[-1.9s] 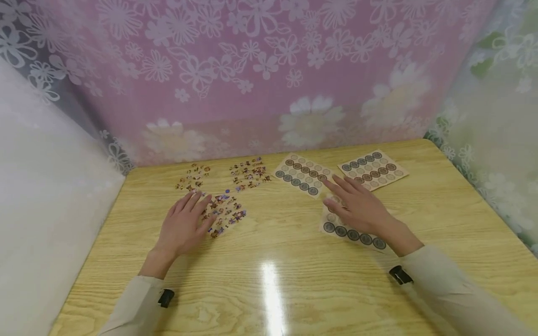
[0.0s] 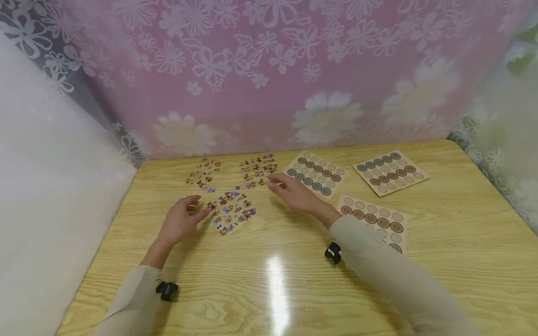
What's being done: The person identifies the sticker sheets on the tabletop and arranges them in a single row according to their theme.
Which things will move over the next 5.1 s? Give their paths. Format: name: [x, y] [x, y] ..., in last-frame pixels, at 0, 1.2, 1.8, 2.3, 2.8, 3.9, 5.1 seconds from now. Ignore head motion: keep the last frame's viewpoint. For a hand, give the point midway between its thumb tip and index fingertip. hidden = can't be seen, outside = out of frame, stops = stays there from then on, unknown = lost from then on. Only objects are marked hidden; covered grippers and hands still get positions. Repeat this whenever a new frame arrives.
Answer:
right hand: [273, 179] [245, 187] stops

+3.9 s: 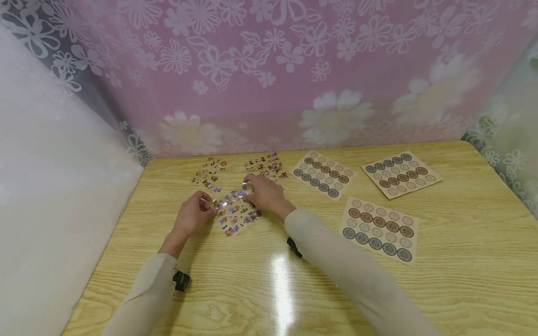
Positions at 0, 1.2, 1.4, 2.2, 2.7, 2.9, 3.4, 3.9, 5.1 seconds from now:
clear cartoon sticker sheet: [236, 211] [235, 217] [235, 218] [229, 222] [216, 229] [208, 232] [189, 238] [176, 244] [169, 246]
left hand: [220, 206] [219, 205] [219, 205] [213, 204] [203, 207] [197, 209] [183, 214] [171, 219] [168, 220]
right hand: [249, 190] [251, 191] [249, 192] [247, 195] [237, 203] [231, 207] [216, 217] [204, 221] [200, 224]

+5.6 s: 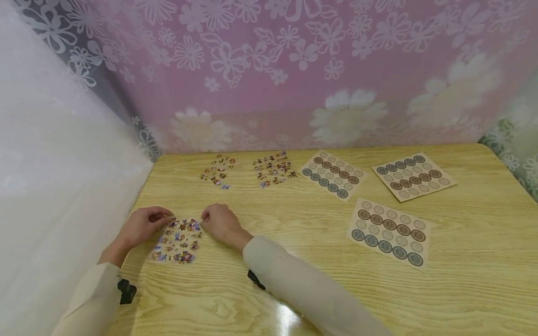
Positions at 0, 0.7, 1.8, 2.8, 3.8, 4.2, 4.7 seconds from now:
left hand: [178, 216] [178, 217] [178, 219] [185, 199] [235, 176] [244, 170] [253, 166]
right hand: [209, 220] [214, 226] [208, 224] [243, 191] [286, 165] [292, 158] [291, 156]

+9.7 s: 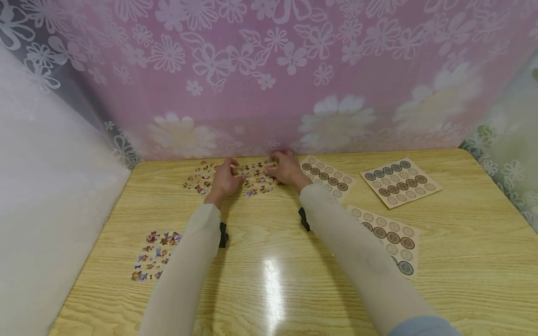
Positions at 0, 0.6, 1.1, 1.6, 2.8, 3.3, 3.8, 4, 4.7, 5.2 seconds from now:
clear cartoon sticker sheet: [259, 177] [259, 178] [258, 178] [258, 178] [259, 179] [263, 182] [265, 183] [264, 184] [263, 184] [263, 191]

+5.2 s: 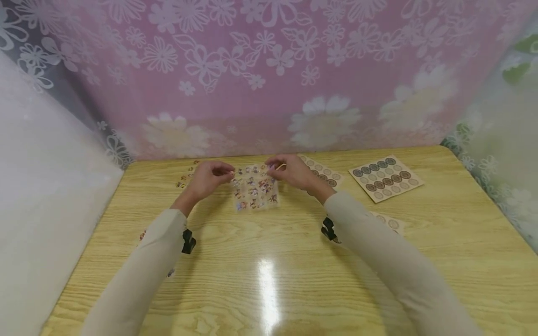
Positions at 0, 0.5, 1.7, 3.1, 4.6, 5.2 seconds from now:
clear cartoon sticker sheet: [255, 188] [250, 202] [219, 241] [207, 248] stops
left hand: [241, 173] [235, 187] [209, 222] [199, 229] stops
right hand: [272, 168] [268, 183] [242, 221] [231, 230] stops

